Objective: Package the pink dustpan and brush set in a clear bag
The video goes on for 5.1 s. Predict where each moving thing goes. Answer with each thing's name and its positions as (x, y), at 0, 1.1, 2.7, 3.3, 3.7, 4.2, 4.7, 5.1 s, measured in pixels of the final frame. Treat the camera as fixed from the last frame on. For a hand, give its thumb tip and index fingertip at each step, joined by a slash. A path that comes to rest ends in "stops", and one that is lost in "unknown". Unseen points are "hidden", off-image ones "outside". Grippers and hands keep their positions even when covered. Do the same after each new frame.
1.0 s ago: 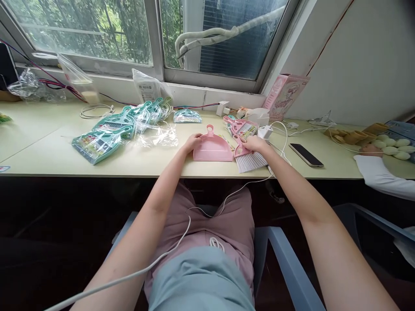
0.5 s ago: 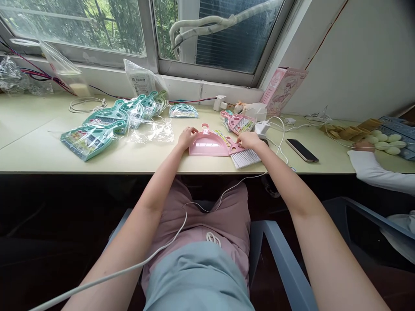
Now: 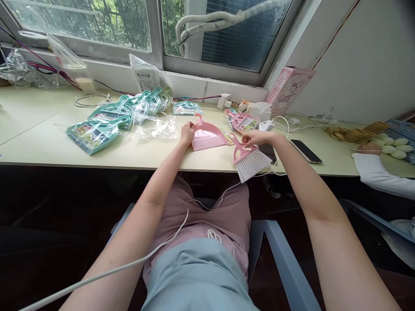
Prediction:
pink dustpan: (207, 136) (210, 140) (207, 142) (203, 141) (204, 139) (189, 119) (201, 130) (201, 127)
pink brush with white bristles: (246, 156) (209, 136) (206, 137) (202, 136) (204, 135) (186, 118) (198, 126) (198, 124)
left hand: (193, 130)/(196, 128) (206, 131)/(203, 126) (204, 130)/(204, 129) (201, 129)/(200, 127) (202, 129)/(201, 126) (187, 121)/(184, 116) (197, 128)/(196, 123) (197, 128)/(195, 122)
right hand: (246, 148)/(243, 146) (212, 130)/(217, 121) (207, 129)/(208, 126) (199, 125)/(202, 126) unknown

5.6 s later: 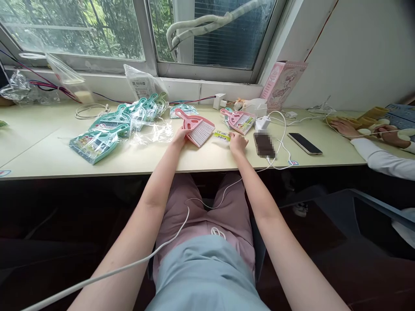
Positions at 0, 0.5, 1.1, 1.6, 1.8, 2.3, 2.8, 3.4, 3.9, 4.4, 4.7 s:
pink dustpan: (198, 129) (198, 130) (199, 130) (186, 126) (194, 127) (198, 129) (199, 128) (201, 129) (202, 127) (202, 128) (204, 126)
pink brush with white bristles: (195, 126) (195, 127) (197, 128) (183, 124) (191, 124) (194, 125) (196, 124) (198, 126) (199, 123) (199, 124) (202, 122)
colorful printed label card: (222, 137) (218, 142) (232, 134) (215, 126) (210, 128) (208, 128) (205, 131) (208, 134) stops
left hand: (194, 131)/(192, 124) (195, 131)/(194, 125) (195, 131)/(194, 125) (185, 130)/(179, 125) (191, 131)/(186, 123) (196, 128)/(193, 125) (197, 128)/(194, 124) (200, 135)/(197, 124) (200, 137)/(197, 123) (198, 138)/(197, 121) (200, 137)/(198, 117)
right hand: (230, 133)/(229, 138) (217, 138)/(220, 144) (236, 134)/(233, 133) (216, 128)/(215, 130) (213, 128)/(214, 129) (211, 129)/(213, 130) (207, 132)/(212, 133) (211, 133)/(214, 133) (212, 133)/(214, 134) stops

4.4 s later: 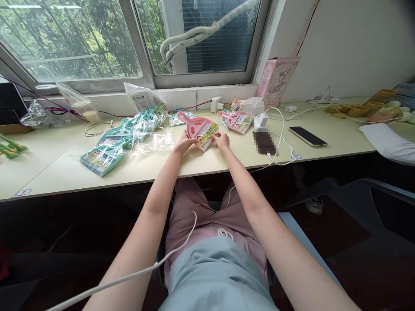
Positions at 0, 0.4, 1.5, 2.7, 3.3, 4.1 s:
right hand: (211, 134)/(213, 137) (212, 132)/(214, 138) (212, 132)/(213, 137) (218, 131)/(216, 134) (219, 130)/(215, 134) (213, 130)/(211, 132)

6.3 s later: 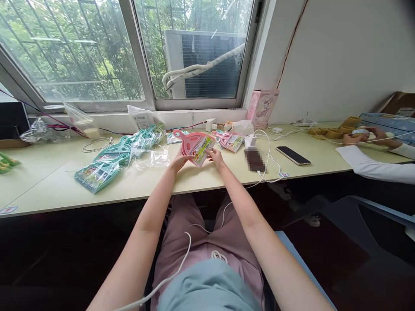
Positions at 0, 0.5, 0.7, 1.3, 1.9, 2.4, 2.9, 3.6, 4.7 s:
pink dustpan: (196, 147) (198, 147) (198, 148) (204, 144) (204, 145) (209, 143) (208, 144) (200, 153) (205, 148)
pink brush with white bristles: (193, 145) (195, 145) (195, 145) (201, 142) (201, 142) (206, 140) (205, 142) (196, 152) (202, 146)
colorful printed label card: (202, 150) (203, 151) (204, 151) (209, 149) (210, 148) (214, 146) (213, 148) (207, 154) (210, 150)
clear plastic bag: (152, 159) (152, 159) (152, 159) (152, 159) (167, 157) (187, 153) (174, 154) (171, 145) (191, 138)
left hand: (195, 157)/(191, 141) (195, 160)/(193, 142) (195, 160)/(192, 142) (180, 147)/(172, 140) (188, 160)/(190, 160) (186, 155)/(189, 156) (189, 154)/(188, 155) (173, 151)/(175, 147) (190, 156)/(198, 146)
right hand: (204, 149)/(205, 150) (205, 149)/(206, 150) (202, 152)/(206, 151) (208, 150)/(210, 149) (208, 149)/(212, 149) (211, 147)/(215, 146) (210, 148)/(215, 148) (203, 153)/(207, 151) (206, 151)/(211, 150)

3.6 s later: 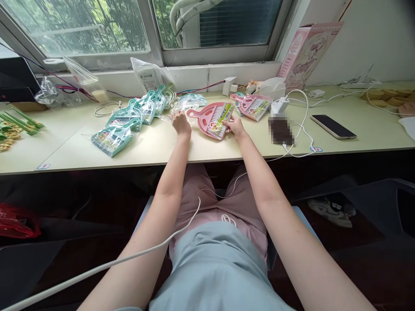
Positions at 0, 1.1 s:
pink dustpan: (214, 119) (221, 112)
pink brush with white bristles: (210, 117) (217, 110)
clear plastic bag: (182, 108) (205, 98)
left hand: (184, 116)/(186, 111) (203, 121)/(212, 110)

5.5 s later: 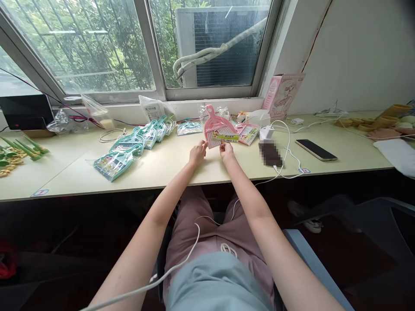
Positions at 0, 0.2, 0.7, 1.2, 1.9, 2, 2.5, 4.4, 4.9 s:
pink dustpan: (219, 130) (216, 133) (222, 130) (216, 127) (216, 133) (216, 133) (215, 134) (188, 142) (185, 155)
pink brush with white bristles: (217, 127) (214, 130) (221, 127) (213, 124) (213, 129) (214, 129) (213, 131) (184, 140) (180, 153)
colorful printed label card: (224, 136) (221, 138) (227, 137) (221, 136) (219, 141) (219, 141) (220, 142) (198, 151) (197, 162)
clear plastic bag: (218, 124) (215, 126) (222, 126) (216, 123) (216, 129) (216, 129) (215, 131) (188, 142) (186, 155)
left hand: (207, 144)/(208, 148) (205, 141)/(204, 147) (209, 148)/(210, 153) (210, 140)/(199, 130) stops
right hand: (220, 140)/(225, 141) (218, 141)/(224, 141) (223, 141)/(227, 140) (219, 139)/(222, 135) (224, 136)/(224, 139) (224, 136)/(224, 139) (223, 138)/(224, 142) (198, 143)/(200, 145) (195, 151)/(197, 153)

